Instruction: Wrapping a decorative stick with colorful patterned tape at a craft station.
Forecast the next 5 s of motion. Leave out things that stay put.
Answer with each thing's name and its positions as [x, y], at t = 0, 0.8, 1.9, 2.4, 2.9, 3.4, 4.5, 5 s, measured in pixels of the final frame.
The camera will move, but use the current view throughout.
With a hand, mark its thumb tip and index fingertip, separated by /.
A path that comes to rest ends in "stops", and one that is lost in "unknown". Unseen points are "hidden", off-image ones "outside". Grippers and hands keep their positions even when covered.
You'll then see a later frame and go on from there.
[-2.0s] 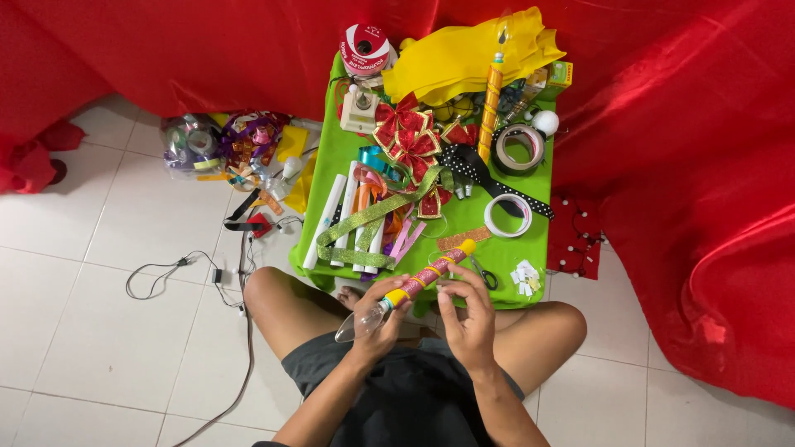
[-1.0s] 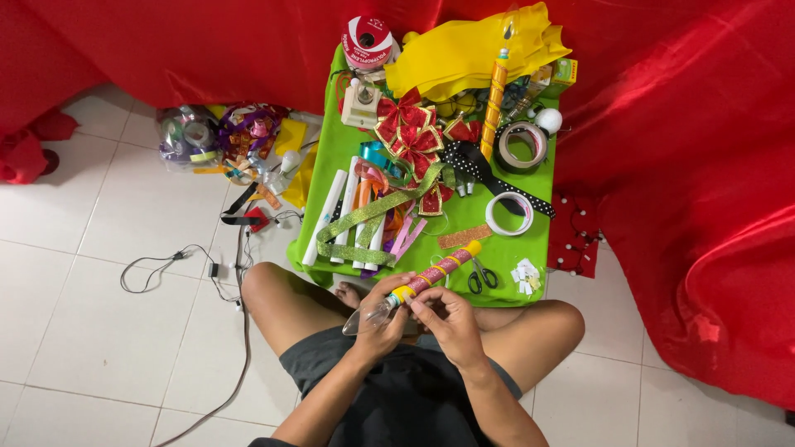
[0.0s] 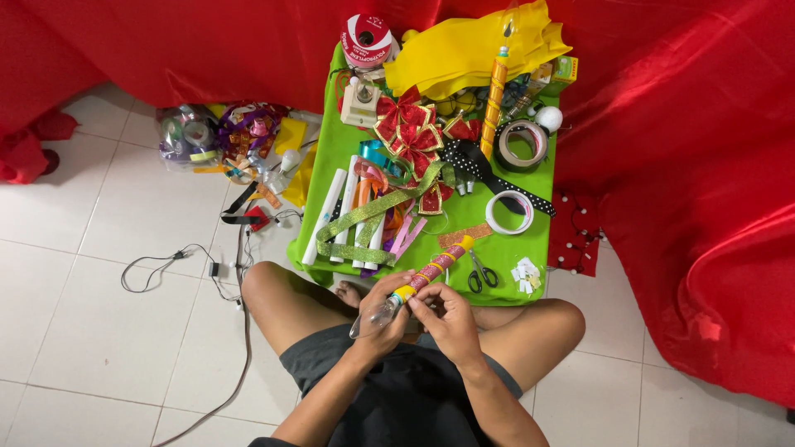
pink and yellow candle stick with clear bulb: [426, 274] [425, 275] [381, 301] [380, 314] [383, 312] [384, 308] [402, 295] [409, 294]
thin translucent white tape strip: hidden hidden [435, 295] [438, 304] [429, 313] [424, 304] [416, 290] [420, 305]
left hand: [411, 296]/[411, 281] [413, 295]/[415, 278] [363, 291]/[369, 279] [417, 321]/[385, 305] [414, 309]/[390, 302] [413, 304]/[389, 293] [412, 303]/[409, 284] [414, 303]/[413, 286]
right hand: [411, 301]/[414, 301] [414, 298]/[421, 299] [440, 292]/[451, 285] [441, 304]/[455, 300] [428, 315]/[441, 304] [434, 304]/[433, 303] [418, 298]/[425, 299] [420, 311]/[426, 313]

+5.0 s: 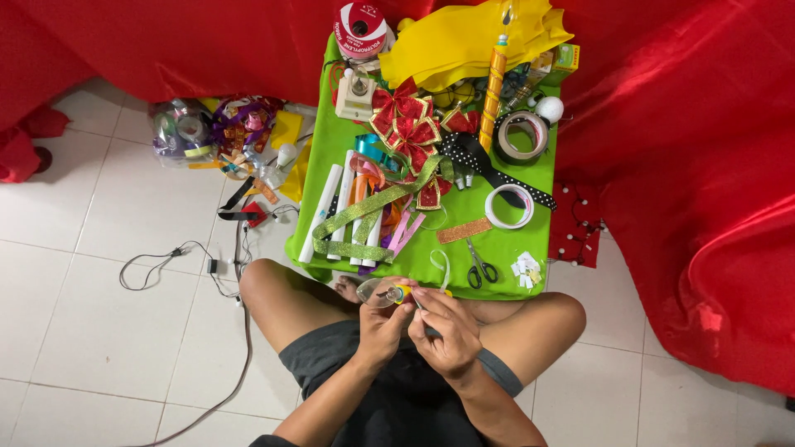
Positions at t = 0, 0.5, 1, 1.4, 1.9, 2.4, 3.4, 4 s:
pink and yellow candle stick with clear bulb: [406, 294] [406, 294] [404, 296] [404, 298] [406, 296] [413, 300] [422, 281] [433, 266]
thin translucent white tape strip: [417, 305] [416, 305] [413, 307] [410, 313] [411, 309] [418, 307] [406, 300] [411, 267]
left hand: [412, 302]/[411, 285] [411, 303]/[411, 284] [411, 302]/[410, 286] [413, 304]/[410, 297] [402, 301]/[406, 285] [401, 305]/[405, 282] [414, 289]/[418, 269] [405, 277]/[404, 277]
right hand: [417, 312]/[423, 314] [412, 309]/[419, 310] [410, 309]/[416, 315] [404, 318]/[412, 313] [434, 306]/[422, 289] [430, 324]/[431, 296] [441, 297]/[458, 267] [449, 282]/[457, 267]

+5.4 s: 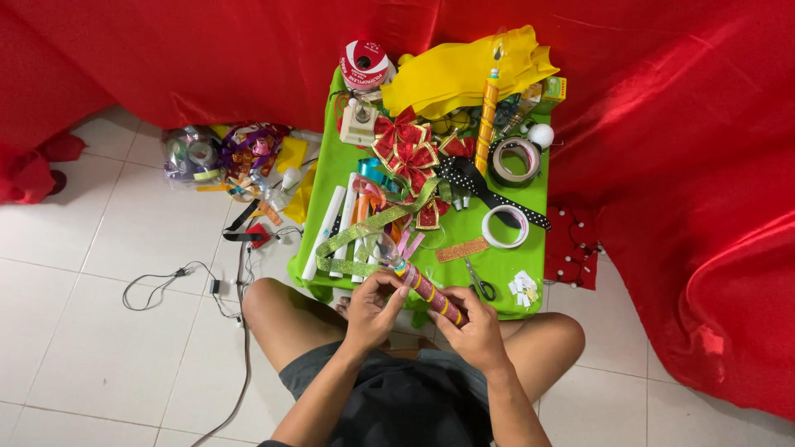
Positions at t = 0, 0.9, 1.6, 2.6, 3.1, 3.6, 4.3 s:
pink and yellow candle stick with clear bulb: [426, 291] [420, 288] [424, 290] [452, 279] [443, 278] [427, 293] [420, 290]
thin translucent white tape strip: [407, 282] [408, 285] [413, 285] [447, 275] [434, 275] [418, 280] [411, 278]
left hand: [405, 287]/[403, 288] [402, 291]/[403, 295] [406, 290]/[407, 294] [443, 278]/[441, 286] [432, 278]/[431, 284] [414, 283]/[412, 290] [406, 281]/[406, 287]
right hand: [430, 316]/[441, 294] [427, 315]/[429, 299] [431, 315]/[432, 298] [451, 306]/[460, 291] [447, 308]/[450, 294] [435, 311]/[425, 302] [430, 309]/[423, 294]

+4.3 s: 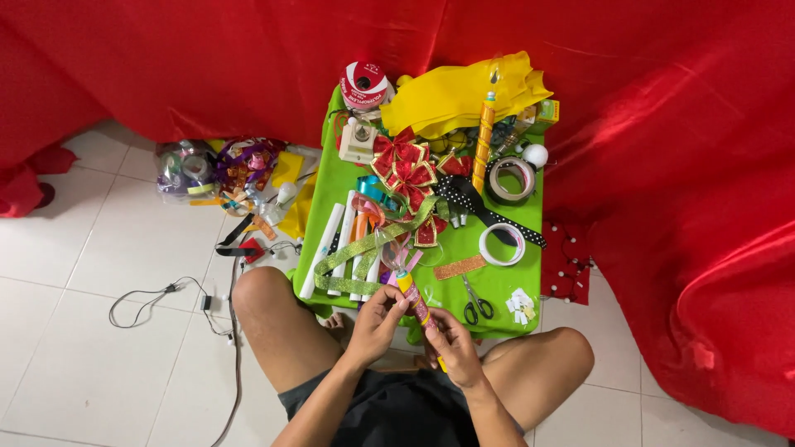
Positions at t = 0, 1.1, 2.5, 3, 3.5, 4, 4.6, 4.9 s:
pink and yellow candle stick with clear bulb: [419, 309] [427, 311] [433, 308] [432, 312] [432, 306] [431, 311] [435, 314] [440, 306]
thin translucent white tape strip: [410, 298] [418, 303] [430, 304] [427, 308] [427, 313] [426, 317] [430, 321] hidden
left hand: [405, 301]/[404, 307] [418, 307]/[416, 312] [425, 307]/[424, 312] [423, 310]/[421, 316] [425, 311]/[423, 318] [422, 312]/[421, 315] [428, 315]/[426, 320] [424, 315]/[417, 290]
right hand: [428, 328]/[421, 313] [426, 339]/[435, 322] [436, 336]/[438, 323] [442, 334]/[429, 329] [436, 333]/[441, 318] [438, 334]/[435, 322] [436, 342]/[438, 327] [450, 335]/[451, 319]

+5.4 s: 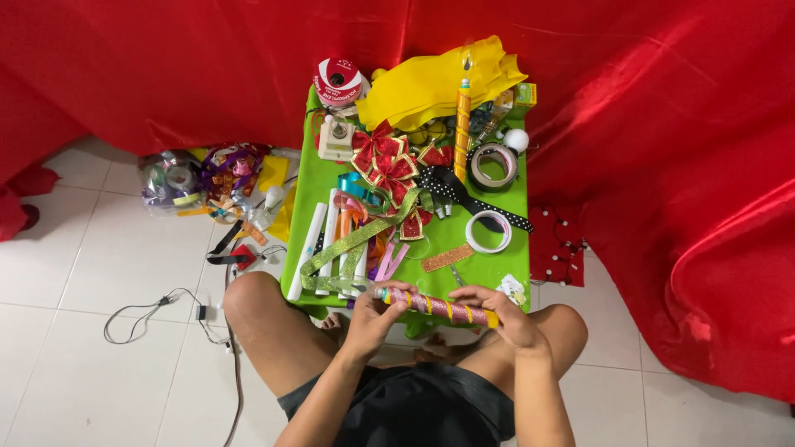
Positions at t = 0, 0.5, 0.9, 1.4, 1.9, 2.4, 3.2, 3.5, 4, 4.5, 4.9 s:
pink and yellow candle stick with clear bulb: [429, 305] [415, 290] [416, 287] [418, 283] [420, 288] [418, 306] [404, 328] [404, 341] [386, 361] [381, 352] [376, 349]
thin translucent white tape strip: hidden hidden hidden [413, 304] hidden hidden [423, 311] [420, 324] [413, 324] [408, 321] [404, 322]
left hand: [408, 304]/[408, 286] [391, 288]/[389, 273] [395, 290]/[390, 274] [397, 291]/[391, 275] [389, 292]/[386, 278] [384, 303]/[383, 288] [372, 311]/[383, 296] [375, 319]/[387, 303] [365, 333]/[380, 321] [357, 328]/[370, 313] [348, 325]/[363, 311]
right hand: [499, 292]/[453, 291] [411, 309]/[408, 291] [413, 301]/[409, 305] [414, 314]/[414, 317] [411, 306]/[409, 305] [418, 302]/[420, 295] [444, 306]/[439, 294] [444, 323]/[435, 312] [446, 314]/[443, 307] [435, 307]/[433, 298] [435, 309]/[434, 299]

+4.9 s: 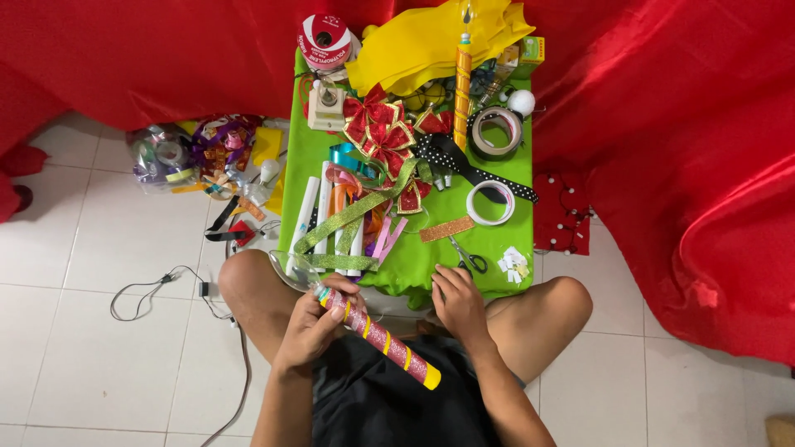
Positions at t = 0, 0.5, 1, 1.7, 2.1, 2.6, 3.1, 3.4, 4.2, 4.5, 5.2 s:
pink and yellow candle stick with clear bulb: [370, 332] [386, 337] [385, 337] [383, 323] [375, 302] [357, 268] [352, 263] [358, 273] [378, 311] [379, 321] [375, 296]
thin translucent white tape strip: [402, 299] [395, 302] [409, 306] [425, 285] [413, 315] [411, 328] [391, 306] [393, 306] [408, 273] [424, 282] [451, 305]
left hand: [340, 308]/[356, 292] [361, 314]/[376, 299] [357, 314]/[374, 301] [359, 307]/[371, 286] [359, 292]/[367, 275] [332, 271]/[332, 256] [322, 270]/[321, 252] [329, 279]/[330, 263] [347, 313]/[352, 295] [349, 321]/[357, 304] [346, 295]/[351, 278]
right hand: [434, 285]/[433, 275] [405, 314]/[385, 315] [411, 316]/[411, 313] [412, 310]/[418, 303] [423, 317]/[427, 308] [419, 362]/[424, 354] [405, 335]/[407, 306] [398, 324]/[396, 303] [408, 280]/[402, 270] [431, 279]/[433, 269] [432, 322]/[456, 306]

